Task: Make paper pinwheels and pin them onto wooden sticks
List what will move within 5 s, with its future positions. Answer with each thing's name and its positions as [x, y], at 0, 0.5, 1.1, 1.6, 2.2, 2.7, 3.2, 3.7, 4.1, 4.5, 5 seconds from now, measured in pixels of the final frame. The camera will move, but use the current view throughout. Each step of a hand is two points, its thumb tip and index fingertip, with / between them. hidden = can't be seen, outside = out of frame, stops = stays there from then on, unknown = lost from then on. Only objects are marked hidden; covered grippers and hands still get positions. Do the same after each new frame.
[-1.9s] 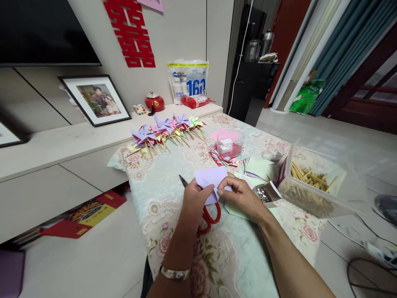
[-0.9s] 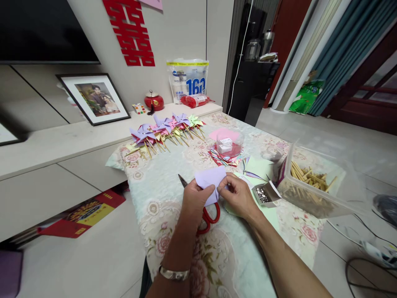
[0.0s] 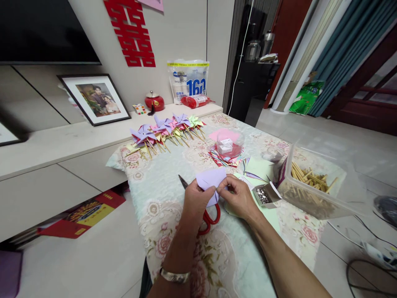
purple paper pinwheel: [212, 182] [223, 199] [223, 202] [223, 204] [223, 186] [220, 184] [215, 184] [215, 185] [211, 184] stops
left hand: [218, 186]/[213, 178] [224, 201]/[221, 188] [222, 207]/[222, 193] [223, 208]/[224, 196] [218, 184]/[219, 181] [224, 187]/[222, 181] [219, 185]/[217, 178] [218, 184]/[216, 177] [212, 183]/[210, 177] stops
right hand: [219, 189]/[221, 193] [232, 181]/[230, 162] [227, 205]/[216, 175] [229, 208]/[214, 178] [226, 188]/[226, 163] [221, 186]/[223, 166] [226, 182]/[225, 166] [228, 180]/[226, 177] [223, 187]/[219, 184] [225, 191]/[218, 185] [221, 196]/[215, 188]

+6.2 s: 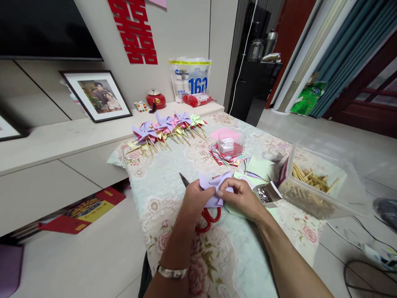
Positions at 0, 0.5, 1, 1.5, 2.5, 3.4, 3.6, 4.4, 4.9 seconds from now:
purple paper pinwheel: [214, 187] [212, 187] [213, 186] [213, 187] [213, 186] [213, 186] [217, 191] [215, 194] [218, 196]
left hand: [219, 189]/[218, 182] [215, 186]/[213, 179] [217, 187]/[216, 183] [218, 187]/[217, 184] [218, 189]/[217, 184] [217, 189]/[217, 186] [218, 194]/[218, 192] [213, 202]/[215, 199] [214, 202]/[218, 199]
right hand: [216, 192]/[222, 196] [225, 192]/[218, 188] [220, 193]/[221, 196] [222, 189]/[223, 192] [222, 189]/[221, 192] [220, 189]/[222, 192] [230, 178]/[230, 172] [222, 199]/[220, 166] [223, 200]/[216, 169]

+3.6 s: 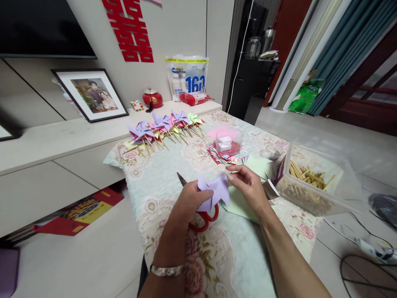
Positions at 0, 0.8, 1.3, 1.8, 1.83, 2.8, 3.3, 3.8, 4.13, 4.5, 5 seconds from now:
purple paper pinwheel: [214, 190] [212, 193] [216, 196] [219, 192] [219, 192] [219, 181] [214, 184] [213, 186] [211, 186] stops
left hand: [216, 193]/[215, 191] [210, 201]/[212, 198] [211, 201]/[215, 198] [222, 196]/[218, 191] [222, 193]/[217, 189] [224, 183]/[219, 180] [217, 183]/[213, 179] [215, 185]/[211, 180] [212, 184]/[209, 177] [213, 186]/[210, 179] [214, 187]/[211, 181]
right hand: [227, 176]/[228, 171] [219, 198]/[217, 165] [221, 199]/[214, 168] [222, 197]/[217, 164] [223, 195]/[219, 162] [223, 184]/[223, 162] [221, 184]/[218, 169] [220, 187]/[218, 173] [222, 189]/[216, 174] [223, 195]/[214, 190] [218, 195]/[219, 198]

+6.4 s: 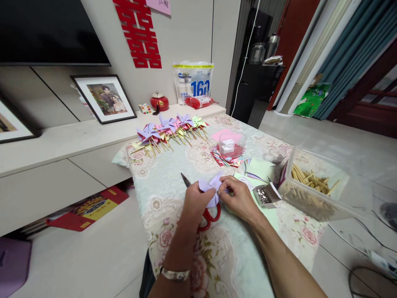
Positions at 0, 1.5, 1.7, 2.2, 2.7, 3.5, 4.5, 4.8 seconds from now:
right hand: [221, 191]/[221, 194] [222, 191]/[221, 194] [222, 191]/[221, 194] [232, 181]/[231, 180] [274, 199]/[266, 201] [267, 195]/[262, 196] [270, 196]/[265, 198] [272, 195]/[265, 199]

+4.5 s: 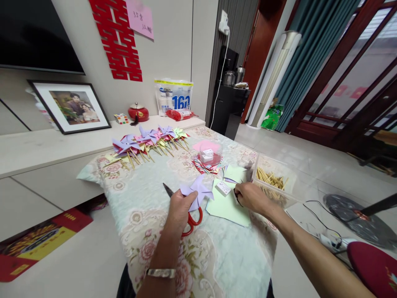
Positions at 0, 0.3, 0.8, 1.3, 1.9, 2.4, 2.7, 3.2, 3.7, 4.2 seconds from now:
purple paper pinwheel: [197, 191] [197, 192] [196, 192] [189, 188] [190, 188] [191, 188] stops
right hand: [243, 195]/[239, 198] [244, 194]/[240, 198] [241, 192]/[236, 194] [198, 184]/[199, 186] [199, 187]/[198, 191] [197, 188]/[197, 190] [199, 187]/[198, 191] [199, 187]/[199, 191] [198, 188]/[200, 189] [197, 188]/[204, 187]

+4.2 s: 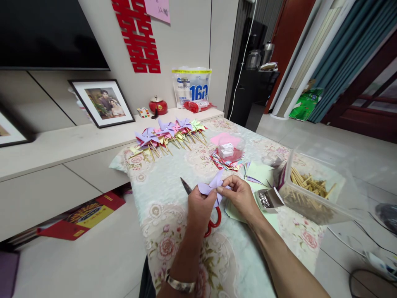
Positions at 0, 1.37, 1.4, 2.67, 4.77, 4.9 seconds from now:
left hand: [218, 189]/[214, 189] [218, 190]/[215, 188] [218, 190]/[215, 188] [221, 190]/[216, 184] [323, 165]/[330, 161] [331, 150]/[333, 145]

